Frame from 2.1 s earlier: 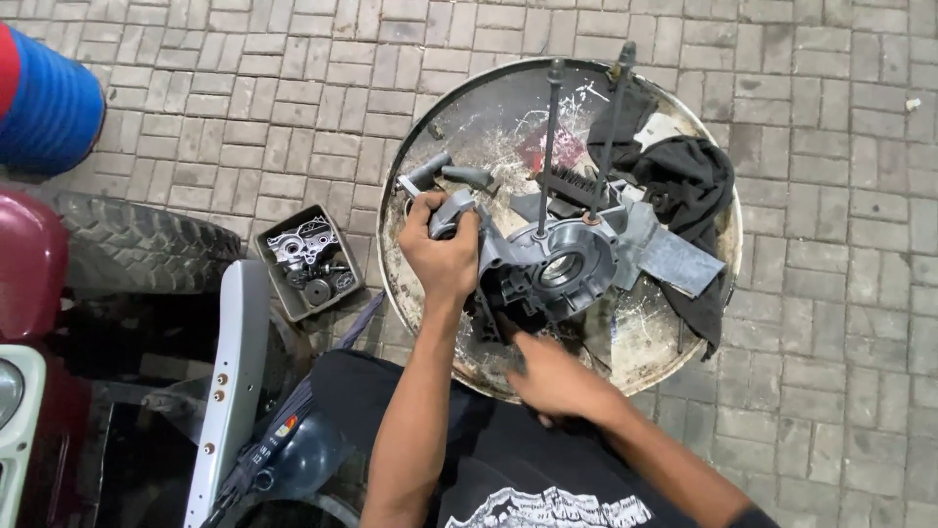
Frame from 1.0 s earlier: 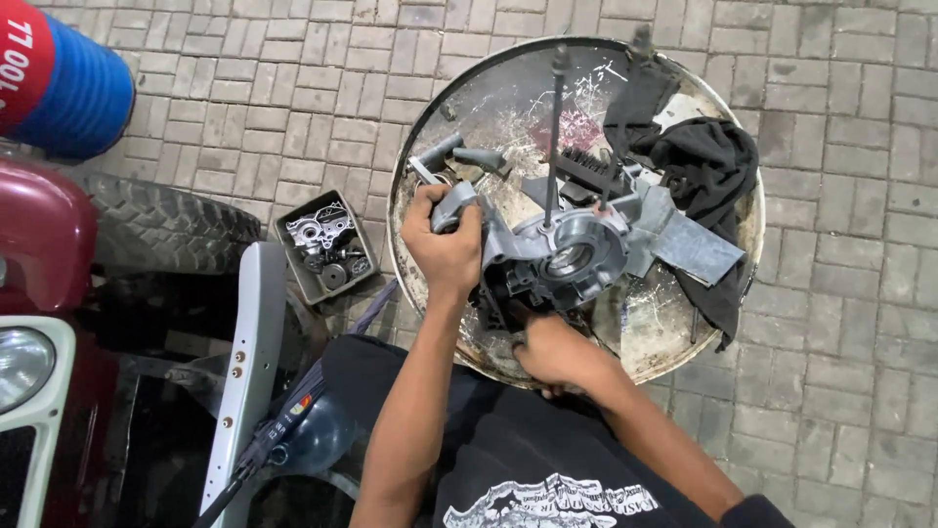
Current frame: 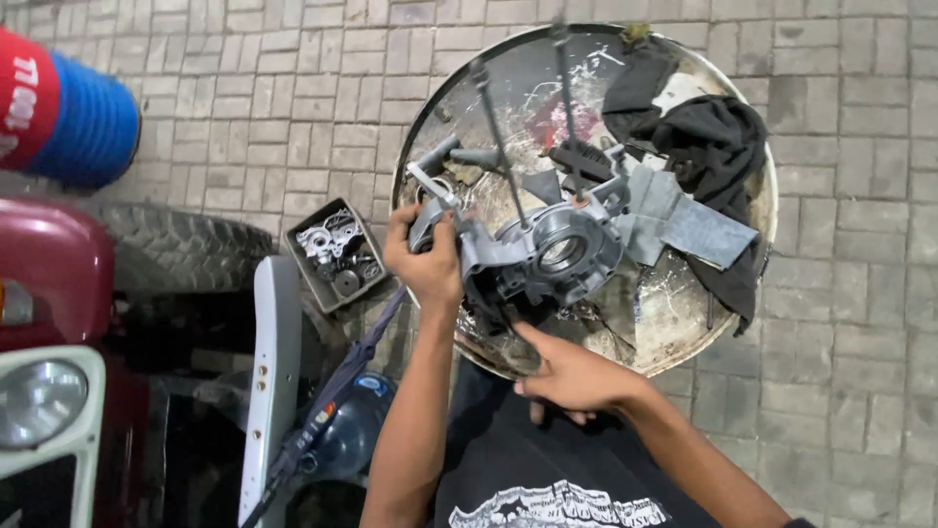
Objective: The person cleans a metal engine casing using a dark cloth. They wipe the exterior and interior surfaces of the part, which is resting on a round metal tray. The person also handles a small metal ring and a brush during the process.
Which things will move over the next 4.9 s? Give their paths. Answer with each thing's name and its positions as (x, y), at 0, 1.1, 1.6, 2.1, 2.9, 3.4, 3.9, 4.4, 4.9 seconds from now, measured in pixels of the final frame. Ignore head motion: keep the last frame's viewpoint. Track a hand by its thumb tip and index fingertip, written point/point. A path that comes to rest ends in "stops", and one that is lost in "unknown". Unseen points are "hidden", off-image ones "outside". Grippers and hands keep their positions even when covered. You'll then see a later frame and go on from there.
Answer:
grey metal engine casing with two long studs: (536, 257) (527, 250) (544, 242) (547, 229) (547, 245) (542, 235) (538, 247) stops
small dark folded abrasive cloth: (511, 317) (503, 312) (531, 323) (585, 304) hidden hidden hidden hidden hidden
left hand: (447, 213)/(436, 215) (444, 204)/(424, 207) (456, 188)/(441, 188) (468, 168)/(454, 168) (488, 161)/(474, 155) (493, 164)/(479, 156) (491, 183)/(480, 173) stops
right hand: (518, 381)/(515, 325) (497, 364)/(509, 328) (554, 346)/(533, 325) (606, 327)/(577, 299) (514, 339)/(517, 306) (529, 323)/(531, 331) (538, 337)/(537, 343) (541, 335)/(539, 343) (531, 347)/(531, 346)

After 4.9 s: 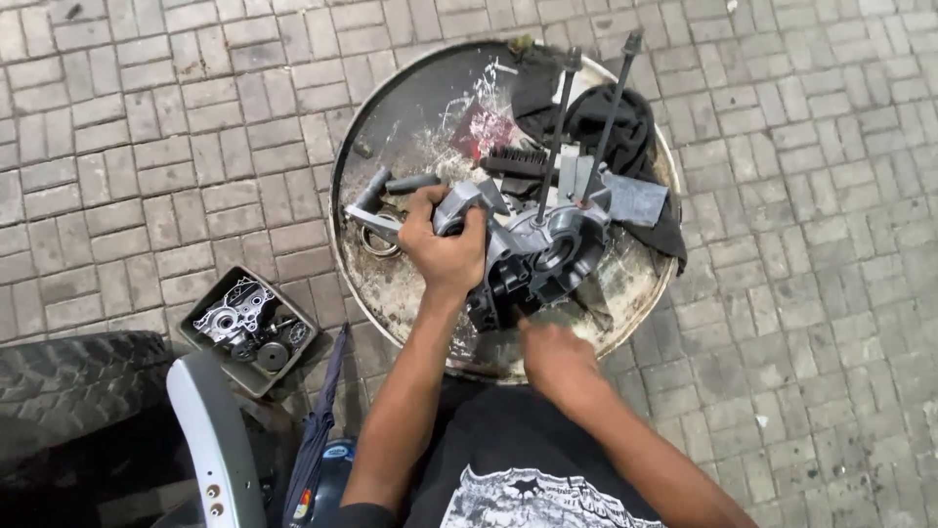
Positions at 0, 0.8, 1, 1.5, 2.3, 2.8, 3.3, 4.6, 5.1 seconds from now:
grey metal engine casing with two long studs: (536, 252) (568, 244) (604, 239) (539, 248) (525, 247) (522, 233) (509, 219) (518, 231) (517, 233)
small dark folded abrasive cloth: hidden hidden hidden (517, 312) (509, 310) (505, 301) (531, 282) (502, 294) (510, 289)
left hand: (472, 206)/(462, 202) (517, 199)/(501, 187) (534, 203)/(526, 198) (478, 178)/(469, 175) (481, 166)/(466, 159) (476, 150)/(467, 145) (441, 147)/(439, 143) (461, 153)/(451, 151) (456, 158)/(447, 157)
right hand: (534, 348)/(530, 348) (545, 339)/(547, 323) (550, 327)/(555, 325) (534, 349)/(522, 310) (508, 355)/(506, 308) (488, 324)/(501, 299) (525, 299)/(521, 276) (521, 332)/(503, 300) (529, 327)/(511, 292)

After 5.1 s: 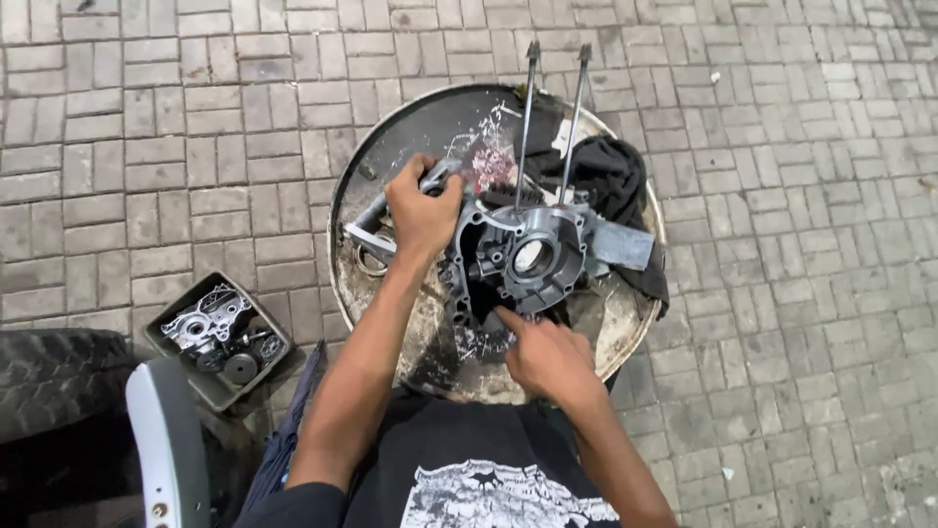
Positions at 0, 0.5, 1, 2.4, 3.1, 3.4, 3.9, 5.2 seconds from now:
small dark folded abrasive cloth: (500, 312) (493, 319) (493, 325) (531, 312) (547, 340) (548, 312) (530, 319) (588, 337)
left hand: (461, 180)/(452, 179) (472, 180)/(458, 177) (475, 180)/(466, 175) (480, 183)/(473, 175) (484, 187)/(476, 179) stops
right hand: (515, 351)/(500, 315) (503, 353)/(489, 319) (508, 374)/(494, 328) (540, 331)/(523, 318) (559, 356)/(539, 342) (539, 328)/(535, 318) (541, 343)/(519, 333) (600, 357)/(581, 331)

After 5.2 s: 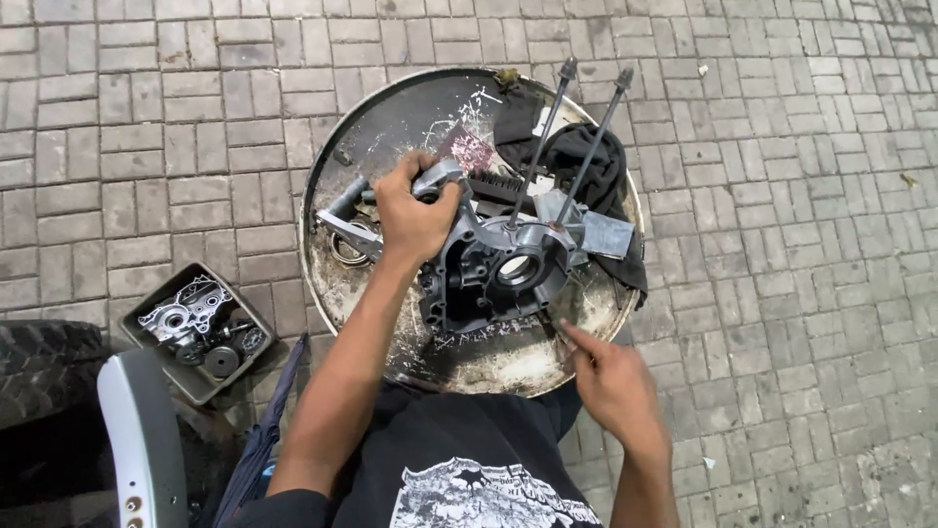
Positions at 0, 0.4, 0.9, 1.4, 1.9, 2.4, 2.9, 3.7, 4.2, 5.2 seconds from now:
grey metal engine casing with two long studs: (495, 265) (499, 267) (498, 266) (497, 266) (497, 270) (495, 276) (497, 266) (498, 273) (491, 285) (501, 298)
small dark folded abrasive cloth: (564, 333) (527, 310) (527, 311) (527, 312) (523, 316) (551, 336) (520, 311) (513, 390) (446, 335) (446, 333)
left hand: (453, 184)/(447, 177) (458, 190)/(448, 184) (459, 192)/(446, 181) (463, 195)/(451, 185) (464, 197)/(452, 185) (463, 199)/(455, 190) (465, 188)/(457, 179) (465, 184)/(460, 181) (466, 211)/(454, 195) (451, 227)/(445, 224)
right hand: (576, 353)/(557, 327) (532, 342)/(518, 323) (536, 336)/(517, 323) (542, 338)/(523, 321) (531, 349)/(515, 342) (547, 353)/(544, 325) (527, 343)/(516, 322) (516, 396)/(506, 381) (436, 345)/(444, 322) (418, 387)/(442, 329)

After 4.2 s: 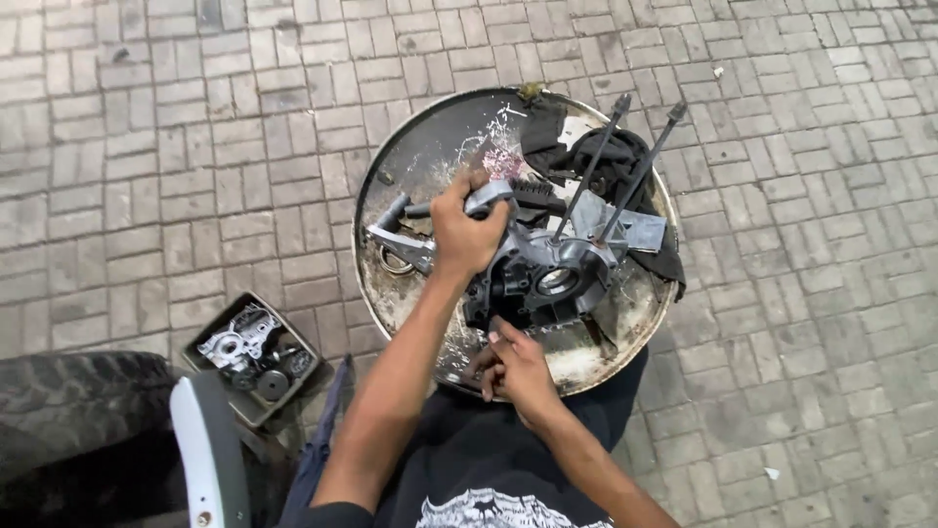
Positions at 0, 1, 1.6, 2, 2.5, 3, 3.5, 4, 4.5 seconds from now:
grey metal engine casing with two long studs: (539, 273) (550, 284) (554, 284) (552, 277) (533, 284) stops
small dark folded abrasive cloth: (495, 329) (497, 325) (500, 322) (496, 315) (482, 318) (500, 325) (473, 323) (476, 370) (513, 337)
left hand: (512, 206)/(500, 192) (499, 220)/(493, 218) (499, 219)/(491, 212) (495, 217)/(487, 213) (471, 223)/(462, 218) (482, 237)/(473, 234) (474, 235)/(465, 235) (469, 234)/(462, 231) (477, 238)/(465, 234)
right hand: (488, 336)/(492, 317) (476, 375)/(492, 322) (478, 375)/(497, 329) (474, 364)/(490, 317) (461, 358)/(478, 318) (496, 346)/(486, 318) (459, 357)/(466, 322) (486, 382)/(472, 349) (504, 334)/(495, 336)

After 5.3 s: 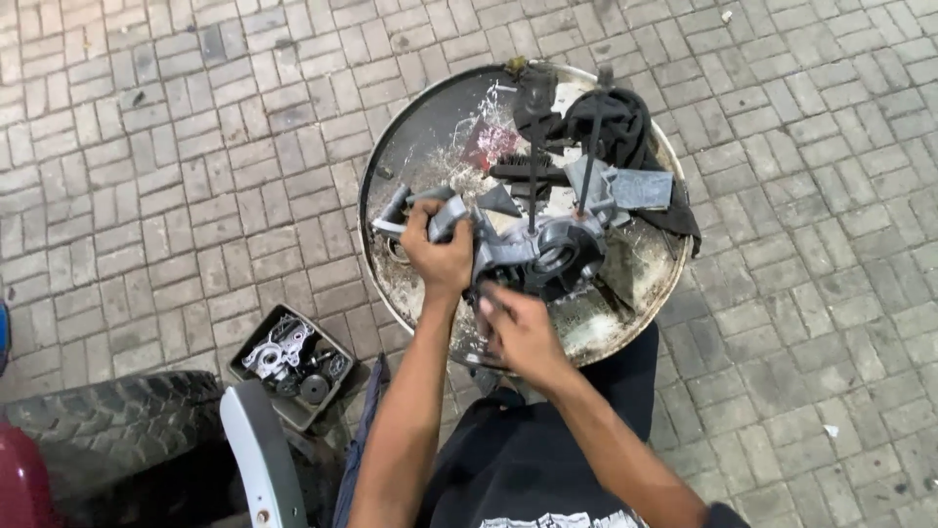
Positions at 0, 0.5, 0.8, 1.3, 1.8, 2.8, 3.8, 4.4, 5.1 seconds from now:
grey metal engine casing with two long studs: (535, 258) (540, 260) (540, 258) (544, 266) (549, 270) (542, 255) (538, 255) (524, 246) (471, 270)
small dark folded abrasive cloth: (485, 301) (489, 297) (489, 295) (493, 298) (498, 312) (489, 286) (493, 299) (530, 347) (529, 342)
left hand: (463, 218)/(452, 214) (468, 224)/(456, 221) (473, 225)/(462, 220) (479, 233)/(464, 229) (483, 242)/(469, 242) (469, 224)/(456, 220) (461, 215)/(455, 214) (445, 201)/(438, 199) (370, 282)/(347, 274)
right hand: (485, 302)/(469, 293) (477, 339)/(478, 286) (483, 342)/(484, 297) (476, 332)/(478, 334) (501, 329)/(520, 337) (483, 342)/(485, 283) (489, 349)/(495, 289) (535, 358)/(520, 332) (526, 349)/(513, 328)

